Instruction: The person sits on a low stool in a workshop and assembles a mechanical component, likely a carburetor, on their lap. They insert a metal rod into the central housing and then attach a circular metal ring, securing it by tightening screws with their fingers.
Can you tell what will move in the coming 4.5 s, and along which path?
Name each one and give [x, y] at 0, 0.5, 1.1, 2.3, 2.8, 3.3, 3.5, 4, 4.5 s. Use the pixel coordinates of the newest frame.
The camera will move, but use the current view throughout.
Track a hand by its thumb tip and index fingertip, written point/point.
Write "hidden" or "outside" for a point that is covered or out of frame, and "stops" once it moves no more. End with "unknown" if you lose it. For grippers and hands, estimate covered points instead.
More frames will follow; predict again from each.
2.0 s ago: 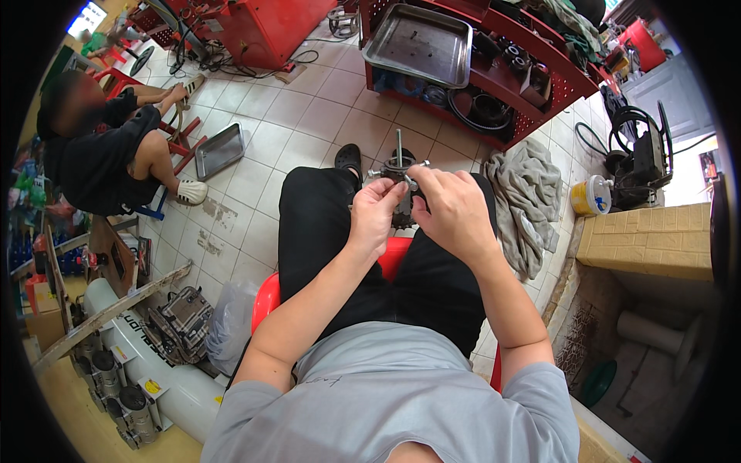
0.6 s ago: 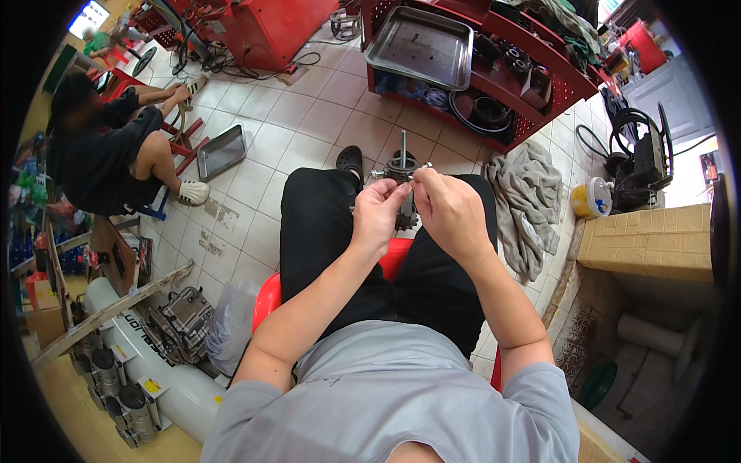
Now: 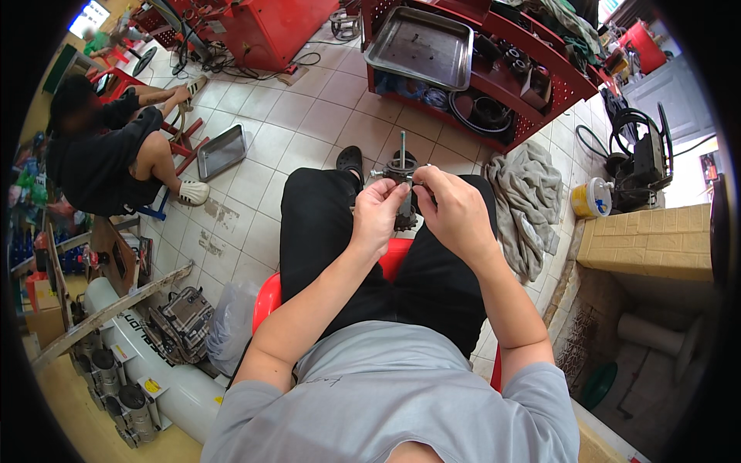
metal ring housing with threaded rod: [402, 179] [402, 179] [402, 178] [405, 179] [404, 177] [403, 176] [404, 176] [404, 176] [398, 161]
right hand: [421, 191]/[424, 181] [421, 193]/[422, 184] [421, 194]/[422, 184] [414, 192]/[431, 192] [420, 198]/[431, 189] [412, 189]/[432, 195] [415, 194]/[434, 197] [413, 196]/[433, 199] [415, 184]/[430, 205]

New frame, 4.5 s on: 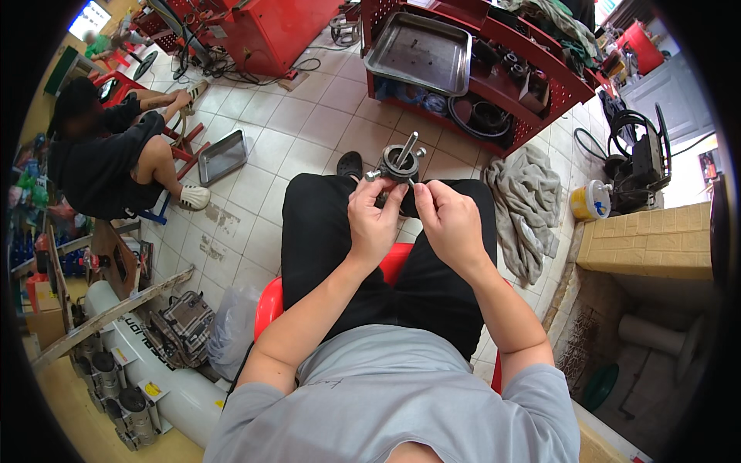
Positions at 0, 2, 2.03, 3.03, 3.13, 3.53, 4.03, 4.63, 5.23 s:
silver hex bolt with nut: [411, 184] [410, 204] [411, 204] [417, 208] [415, 207] [417, 208] [418, 206] stops
right hand: [416, 189]/[430, 209] [407, 220]/[434, 232] [406, 222]/[433, 234] [410, 221]/[433, 221] [413, 220]/[434, 218] [412, 221]/[431, 215] [411, 219]/[431, 217] [411, 217]/[433, 212] [417, 214]/[436, 214]

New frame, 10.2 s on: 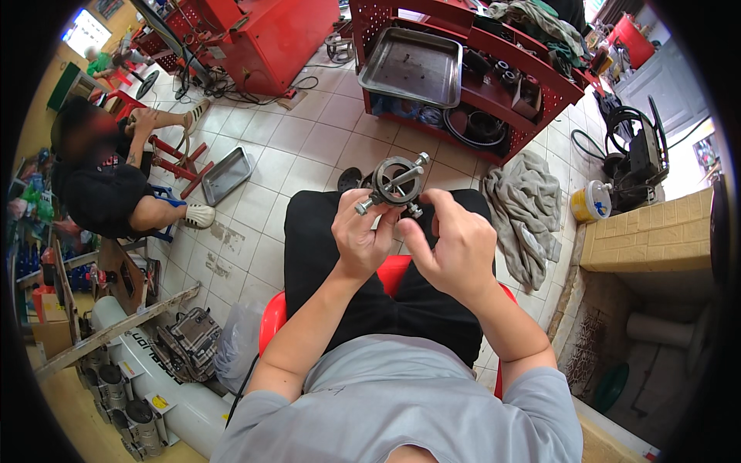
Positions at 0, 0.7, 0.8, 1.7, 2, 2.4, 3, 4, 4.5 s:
metal ring housing with threaded rod: [396, 183] [395, 181] [394, 181] [393, 185] [391, 189] [397, 207] [404, 208] [416, 206] [418, 207]
silver hex bolt with nut: [415, 210] [410, 205] [410, 206] [412, 211] [411, 217] [417, 236] hidden [415, 235] [417, 237]
left hand: [399, 206]/[395, 202] [398, 204]/[394, 199] [397, 204]/[392, 200] [398, 207]/[393, 203] [395, 210]/[393, 205] [397, 222]/[398, 220] [402, 230]/[400, 222] [406, 234]/[408, 226] [404, 233]/[406, 228]
right hand: [411, 217]/[426, 216] [410, 214]/[415, 225] [409, 216]/[419, 220] [406, 221]/[419, 221] [407, 226]/[423, 222] [441, 239]/[442, 201] [438, 260]/[417, 200] [423, 241]/[426, 164] [420, 250]/[427, 163]

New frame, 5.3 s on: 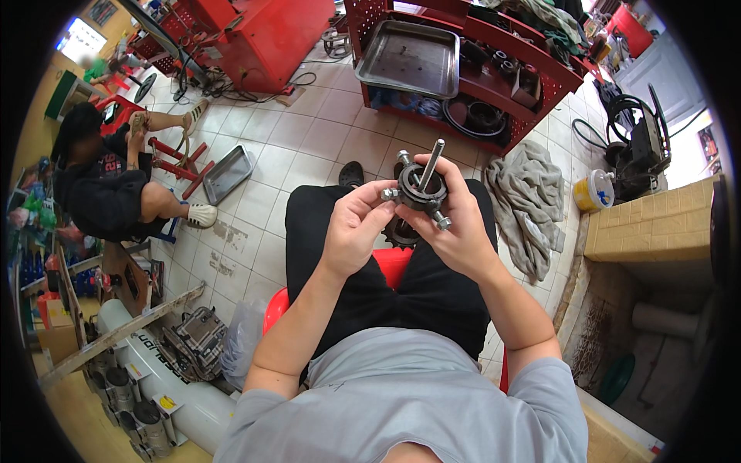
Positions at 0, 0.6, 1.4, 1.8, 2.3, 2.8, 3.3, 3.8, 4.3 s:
metal ring housing with threaded rod: [419, 196] [422, 200] [426, 207] [428, 209] [426, 201] [428, 209] [428, 207] [426, 220] [428, 220]
silver hex bolt with nut: [390, 194] [390, 192] [391, 189] [393, 191] [392, 189] [393, 196] [391, 194] [391, 217] [389, 208]
left hand: [390, 200]/[402, 185] [394, 200]/[408, 192] [390, 196]/[382, 165] [398, 200]/[381, 158] [393, 195]/[390, 190] [393, 200]/[390, 185] [396, 202]/[393, 198] [401, 222]/[392, 204] [397, 213]/[394, 203]
right hand: [400, 212]/[417, 161] [407, 209]/[417, 163] [413, 208]/[423, 176] [413, 209]/[425, 175] [409, 210]/[423, 173] [410, 210]/[421, 172] [407, 223]/[427, 182] [402, 237]/[423, 185] [410, 233]/[430, 201]

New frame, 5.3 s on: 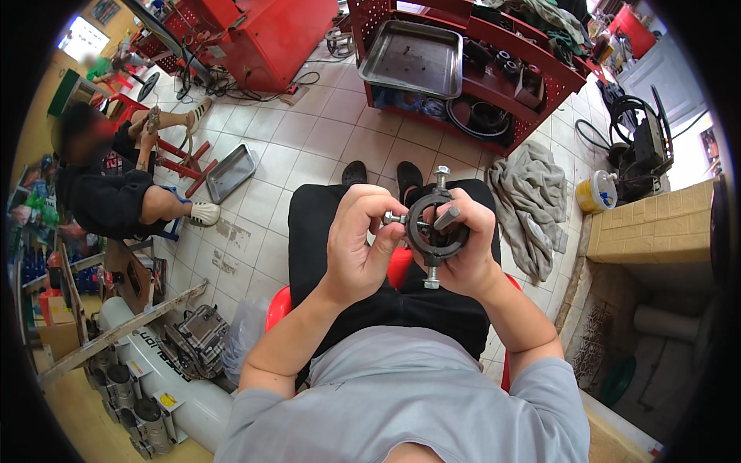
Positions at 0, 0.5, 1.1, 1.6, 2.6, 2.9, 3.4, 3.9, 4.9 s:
metal ring housing with threaded rod: [437, 227] [438, 218] [420, 190] [399, 159] [374, 118] [379, 123] [389, 112] [386, 105] [378, 100]
silver hex bolt with nut: [394, 218] [395, 213] [394, 174] hidden hidden hidden hidden hidden hidden
loose steel bolt: [406, 50] [406, 50] [406, 50] [406, 50] [406, 50] [406, 50] [406, 50] [406, 50] [401, 73]
left hand: [408, 226]/[399, 209] [405, 225]/[401, 200] [381, 190]/[420, 182] [397, 148]/[414, 150] [370, 111]/[388, 111] [376, 119]/[396, 120] [388, 109]/[408, 113] [385, 101]/[405, 104] [380, 96]/[396, 97]
right hand: [410, 239]/[437, 212] [409, 239]/[442, 195] [407, 191]/[423, 156] [419, 120]/[426, 120] [410, 73]/[415, 74] [430, 77]/[435, 75] [414, 78]/[415, 76] [410, 72]/[409, 74] [405, 76]/[406, 83]

